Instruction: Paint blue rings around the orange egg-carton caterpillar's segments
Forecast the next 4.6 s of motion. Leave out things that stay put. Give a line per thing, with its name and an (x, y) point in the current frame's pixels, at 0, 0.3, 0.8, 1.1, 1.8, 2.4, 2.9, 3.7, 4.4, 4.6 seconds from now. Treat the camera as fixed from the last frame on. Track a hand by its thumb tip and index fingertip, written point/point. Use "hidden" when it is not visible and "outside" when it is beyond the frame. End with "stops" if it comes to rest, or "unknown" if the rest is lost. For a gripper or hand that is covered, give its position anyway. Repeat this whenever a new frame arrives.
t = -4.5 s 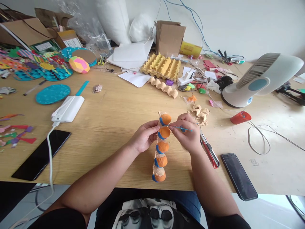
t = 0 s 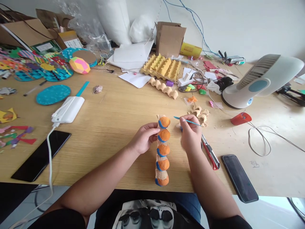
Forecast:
orange egg-carton caterpillar: (163, 150) (161, 146) (153, 151) (152, 153) (151, 154) stops
thin blue paintbrush: (187, 121) (186, 122) (181, 129) (179, 131) (178, 133) (176, 134) (177, 136) (177, 131) (178, 131) (179, 130)
left hand: (161, 129)/(162, 128) (155, 120)/(159, 124) (151, 119)/(162, 125) (151, 120)/(162, 127) (153, 121)/(162, 128) (153, 120)/(161, 128) (155, 121)/(162, 127) (155, 122)/(162, 128) (155, 122)/(162, 128) (156, 124)/(163, 128)
right hand: (181, 117)/(182, 120) (179, 116)/(173, 118) (173, 129)/(166, 128) (170, 131)/(167, 130) (167, 132)/(166, 132) (166, 133)/(165, 132) (166, 133)/(164, 133) (166, 131)/(170, 132) (168, 132)/(173, 132) (168, 131)/(173, 131)

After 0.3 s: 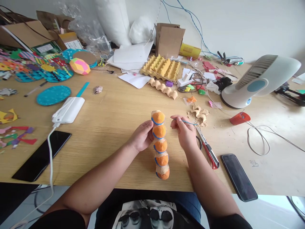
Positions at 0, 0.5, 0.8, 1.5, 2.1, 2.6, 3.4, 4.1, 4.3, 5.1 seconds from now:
orange egg-carton caterpillar: (161, 146) (153, 150) (152, 152) (151, 154) (150, 154) (151, 153) (151, 155) (151, 155) (152, 155) (150, 152)
thin blue paintbrush: (186, 122) (180, 128) (178, 131) (178, 132) (175, 134) (176, 135) (177, 131) stops
left hand: (154, 120)/(158, 124) (151, 119)/(162, 125) (151, 120)/(162, 127) (153, 121)/(161, 128) (153, 120)/(161, 127) (154, 121)/(162, 127) (154, 121)/(161, 128) (155, 122)/(162, 128) (155, 124)/(163, 128) (154, 121)/(165, 126)
right hand: (178, 116)/(172, 118) (172, 129)/(166, 127) (170, 130)/(166, 130) (167, 132)/(166, 131) (165, 132)/(164, 132) (165, 133)/(164, 132) (166, 131)/(169, 132) (168, 132)/(172, 132) (168, 130)/(173, 130) (168, 130)/(172, 129)

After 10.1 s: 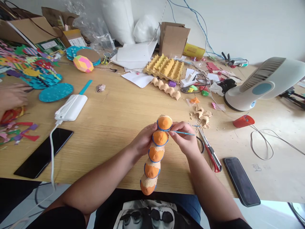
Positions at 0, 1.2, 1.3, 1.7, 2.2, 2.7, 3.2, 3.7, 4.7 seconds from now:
orange egg-carton caterpillar: (156, 153) (157, 154) (156, 154) (157, 156) (157, 156) (157, 154) (159, 154) (161, 154) (169, 156)
left hand: (159, 123)/(168, 124) (157, 122)/(166, 128) (157, 122)/(166, 128) (158, 125)/(167, 129) (159, 125)/(167, 129) (158, 124)/(168, 128) (159, 124)/(168, 129) (158, 123)/(166, 127) (162, 129)/(163, 130)
right hand: (169, 132)/(173, 132) (174, 124)/(171, 126) (175, 125)/(171, 128) (174, 127)/(173, 132) (174, 127)/(173, 131) (174, 127)/(171, 129) (173, 127)/(171, 128) stops

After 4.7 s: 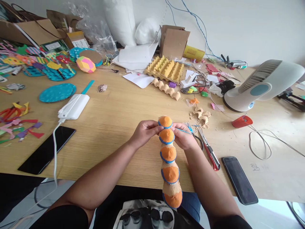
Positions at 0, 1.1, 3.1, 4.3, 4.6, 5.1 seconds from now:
orange egg-carton caterpillar: (168, 154) (167, 155) (162, 150) (158, 145) (155, 146) (155, 148)
left hand: (162, 127)/(163, 129) (160, 124)/(163, 126) (157, 118)/(161, 123) (157, 117)/(163, 120) (158, 119)/(165, 122) (159, 120)/(166, 124)

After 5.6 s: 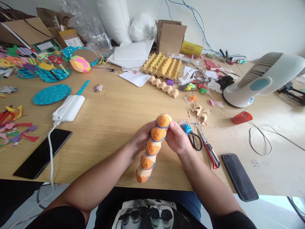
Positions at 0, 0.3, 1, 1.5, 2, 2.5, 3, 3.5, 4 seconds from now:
orange egg-carton caterpillar: (153, 148) (153, 148) (153, 147) (155, 147) (157, 148) (163, 147) (162, 148) (160, 147) (162, 140)
right hand: (170, 123)/(167, 125) (170, 121)/(167, 125) (170, 122)/(166, 123) (167, 126)/(164, 124) (166, 126)/(165, 126) (169, 124)/(168, 123) (168, 124)/(167, 123) (167, 124)/(166, 124) (173, 119)/(172, 119)

